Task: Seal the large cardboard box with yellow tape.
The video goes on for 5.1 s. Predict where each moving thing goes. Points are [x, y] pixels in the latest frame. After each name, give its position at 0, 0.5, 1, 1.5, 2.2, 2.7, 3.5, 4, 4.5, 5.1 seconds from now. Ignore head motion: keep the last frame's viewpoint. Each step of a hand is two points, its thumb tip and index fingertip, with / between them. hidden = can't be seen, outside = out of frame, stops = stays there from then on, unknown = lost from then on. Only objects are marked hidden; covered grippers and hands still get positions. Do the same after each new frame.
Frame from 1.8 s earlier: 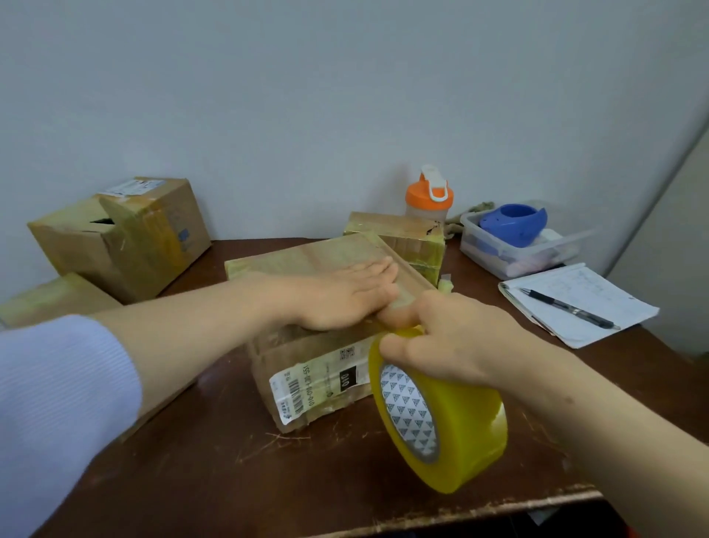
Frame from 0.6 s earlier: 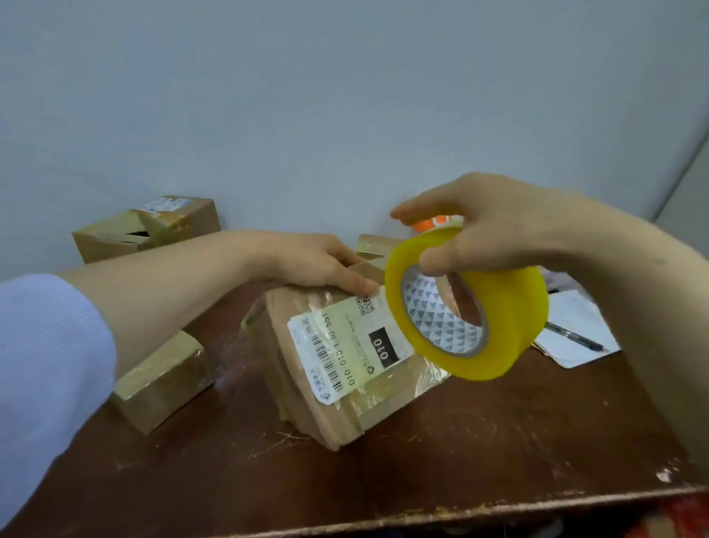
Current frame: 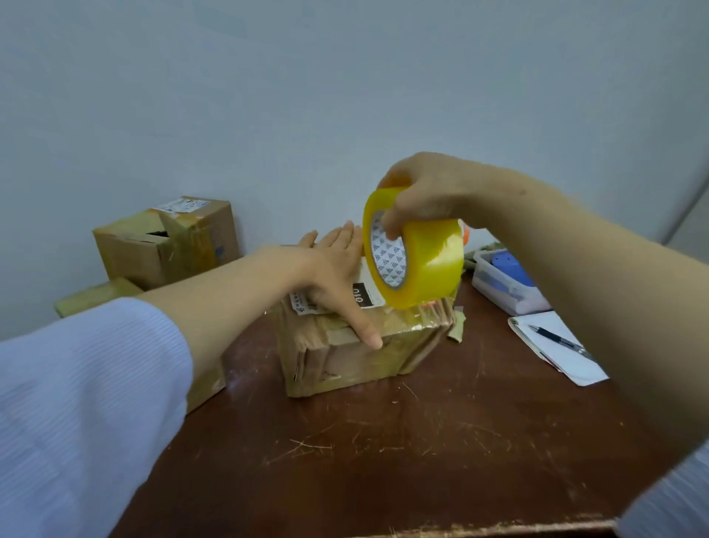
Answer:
large cardboard box with shipping label: [363, 322] [356, 322] [357, 320] [359, 316] [361, 320] [360, 319] [362, 317] [368, 318] [361, 318] [361, 362]
yellow tape roll: [412, 247] [449, 296] [460, 379] [450, 384] [482, 344] [439, 402] [464, 390] [431, 449] [427, 403] [475, 344]
left hand: [382, 342]/[365, 223] [374, 334]/[368, 245] [372, 330]/[364, 236] [374, 336]/[367, 260] [377, 328]/[400, 311] [379, 327]/[394, 304] [374, 326]/[398, 306] [396, 300]/[397, 234] [381, 279]/[394, 277] [390, 310]/[392, 289]
right hand: [379, 232]/[375, 202] [393, 254]/[390, 247] [392, 317]/[393, 307] [397, 330]/[383, 311] [434, 296]/[427, 287] [379, 349]/[385, 321] [399, 331]/[397, 324] [365, 367]/[389, 303] [367, 338]/[384, 299] [403, 280]/[404, 272]

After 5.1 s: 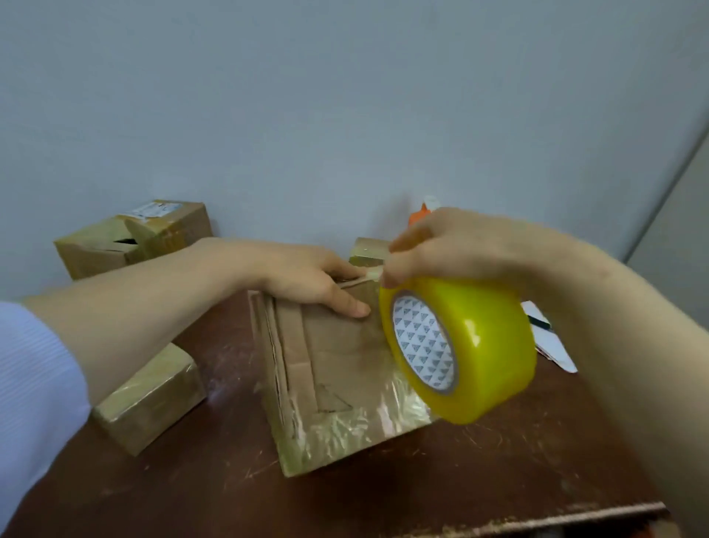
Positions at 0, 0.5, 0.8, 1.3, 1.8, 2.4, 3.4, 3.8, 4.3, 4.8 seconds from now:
large cardboard box with shipping label: [343, 366] [337, 337] [333, 339] [325, 340] [331, 336] [329, 338] [330, 333] [330, 332] [329, 330] [334, 325]
yellow tape roll: [456, 344] [358, 240] [344, 237] [409, 336] [424, 429] [407, 415] [412, 408] [412, 404] stops
left hand: [370, 311]/[374, 288] [357, 317]/[337, 262] [352, 351]/[324, 270] [354, 352]/[324, 274] [353, 354]/[325, 273] [376, 265]/[339, 239] [401, 285]/[364, 264] [401, 293]/[368, 265] [377, 284]/[354, 255] [363, 346]/[341, 249]
right hand: [378, 281]/[382, 270] [337, 214]/[337, 169] [337, 242]/[336, 175] [348, 283]/[342, 268] [371, 378]/[357, 352] [367, 371]/[354, 342] [366, 363]/[356, 351] [366, 360]/[357, 351] [364, 352]/[352, 334] [362, 354]/[352, 337]

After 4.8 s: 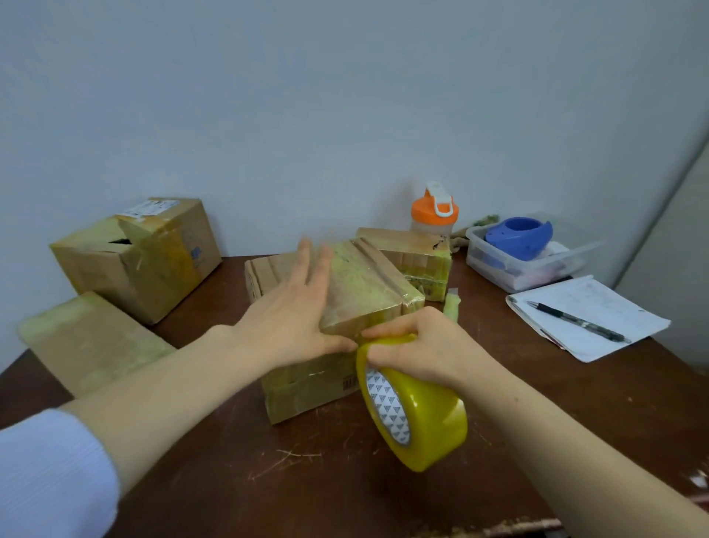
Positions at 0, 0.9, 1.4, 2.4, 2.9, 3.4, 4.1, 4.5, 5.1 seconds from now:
large cardboard box with shipping label: [332, 322] [317, 348] [313, 348] [317, 336] [316, 338] [315, 367] [305, 324] [323, 352] [315, 354]
yellow tape roll: [411, 403] [337, 237] [385, 285] [414, 425] [414, 432] [432, 319] [323, 222] [330, 239] [406, 312]
left hand: [363, 342]/[338, 241] [333, 339]/[314, 264] [335, 334]/[302, 267] [384, 264]/[336, 229] [364, 346]/[332, 261] [355, 280]/[333, 300] [319, 341]/[297, 261] [344, 367]/[309, 275] [342, 371]/[309, 278]
right hand: [362, 352]/[352, 333] [280, 153]/[302, 157] [313, 215]/[313, 201] [360, 360]/[363, 363] [363, 368]/[365, 369] [420, 308]/[380, 193] [296, 221]/[319, 154] [296, 225]/[333, 156] [329, 277]/[337, 236]

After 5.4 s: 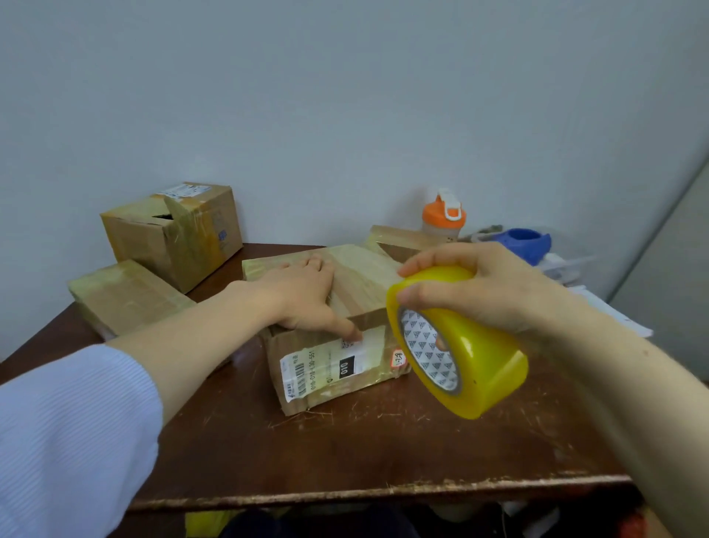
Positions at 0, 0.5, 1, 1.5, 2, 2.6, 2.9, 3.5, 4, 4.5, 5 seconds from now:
large cardboard box with shipping label: [330, 327] [341, 322] [337, 323] [335, 325] [341, 322] [346, 322] [354, 311] [346, 311] [348, 309] [347, 309] [353, 303]
yellow tape roll: [456, 342] [432, 415] [425, 399] [424, 401] [422, 403] [464, 280] [389, 214] [447, 287] [425, 420] [409, 396] [410, 396]
left hand: [362, 340]/[333, 261] [366, 338]/[332, 264] [390, 252]/[352, 228] [392, 262]/[352, 238] [404, 326]/[372, 256] [375, 275]/[343, 284] [381, 323]/[351, 254] [376, 309]/[348, 252] [371, 308]/[350, 251] [414, 247]/[373, 223] [364, 317]/[366, 248]
right hand: [395, 296]/[394, 275] [391, 371]/[393, 348] [380, 357]/[385, 338] [378, 360]/[382, 343] [378, 358]/[382, 344] [452, 230]/[416, 198] [366, 175]/[386, 145] [397, 215]/[401, 212] [393, 358]/[395, 354] [377, 337]/[379, 331] [379, 336]/[379, 329]

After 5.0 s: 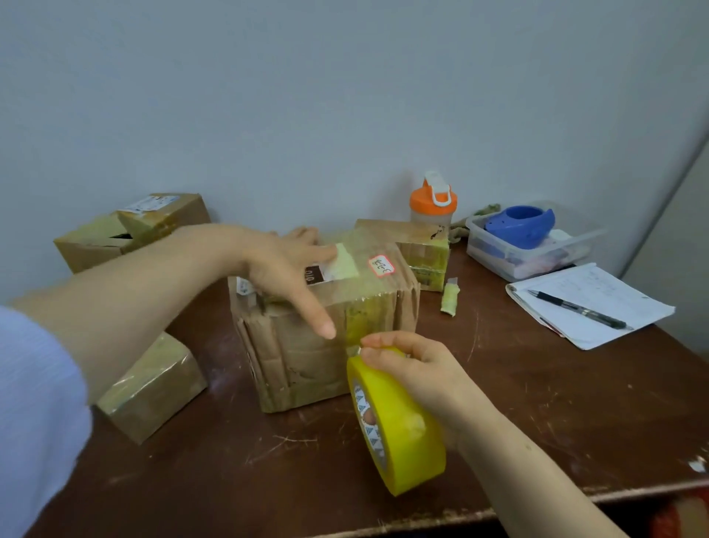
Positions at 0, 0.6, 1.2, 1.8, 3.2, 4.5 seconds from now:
large cardboard box with shipping label: [327, 316] [310, 330] [321, 332] [322, 329] [321, 329] [309, 324]
yellow tape roll: [395, 422] [395, 310] [330, 241] [415, 437] [399, 423] [349, 437]
left hand: [335, 336]/[340, 250] [308, 270]/[295, 280] [333, 346]/[299, 266] [335, 347]/[302, 268] [383, 273]/[338, 248] [364, 349]/[341, 266]
right hand: [355, 354]/[356, 345] [347, 285]/[344, 204] [287, 188]/[289, 154] [362, 365]/[360, 362] [349, 358]/[352, 353] [432, 306]/[435, 293]

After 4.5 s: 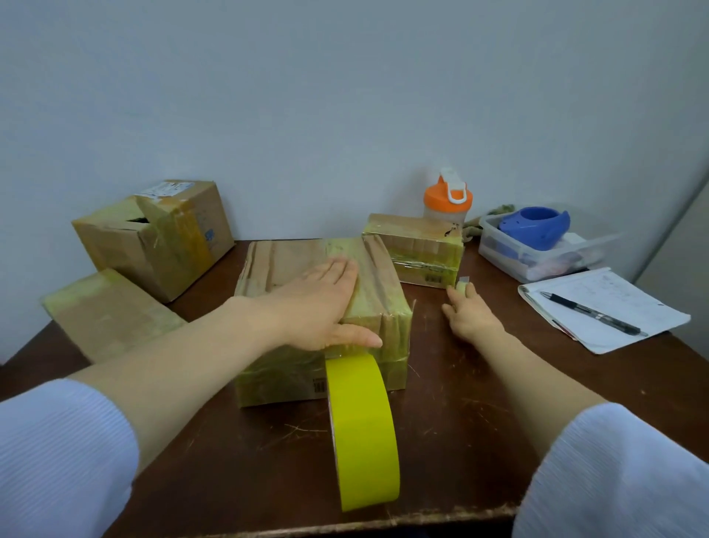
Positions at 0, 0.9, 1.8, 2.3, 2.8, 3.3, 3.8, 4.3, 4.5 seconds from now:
yellow tape roll: [362, 430] [357, 420] [353, 432] [347, 431] [347, 433] [346, 431] [332, 456] [325, 443] [323, 439]
small knife with tape-wrapped handle: [462, 288] [363, 277] [358, 306] [369, 349] [444, 401] [442, 430] stops
left hand: [381, 343]/[358, 260] [329, 335]/[309, 352] [352, 360]/[348, 373] [354, 356]/[350, 378] [356, 354]/[351, 375] [347, 353]/[341, 362] [347, 368]/[351, 378] [343, 354]/[345, 367] [344, 352]/[346, 363]
right hand: [444, 305]/[448, 292] [342, 322]/[354, 293] [364, 273]/[381, 304] [364, 330]/[366, 319] [440, 395]/[432, 377] [326, 312]/[316, 278] [320, 331]/[310, 279] [332, 343]/[314, 277] [339, 339]/[314, 277]

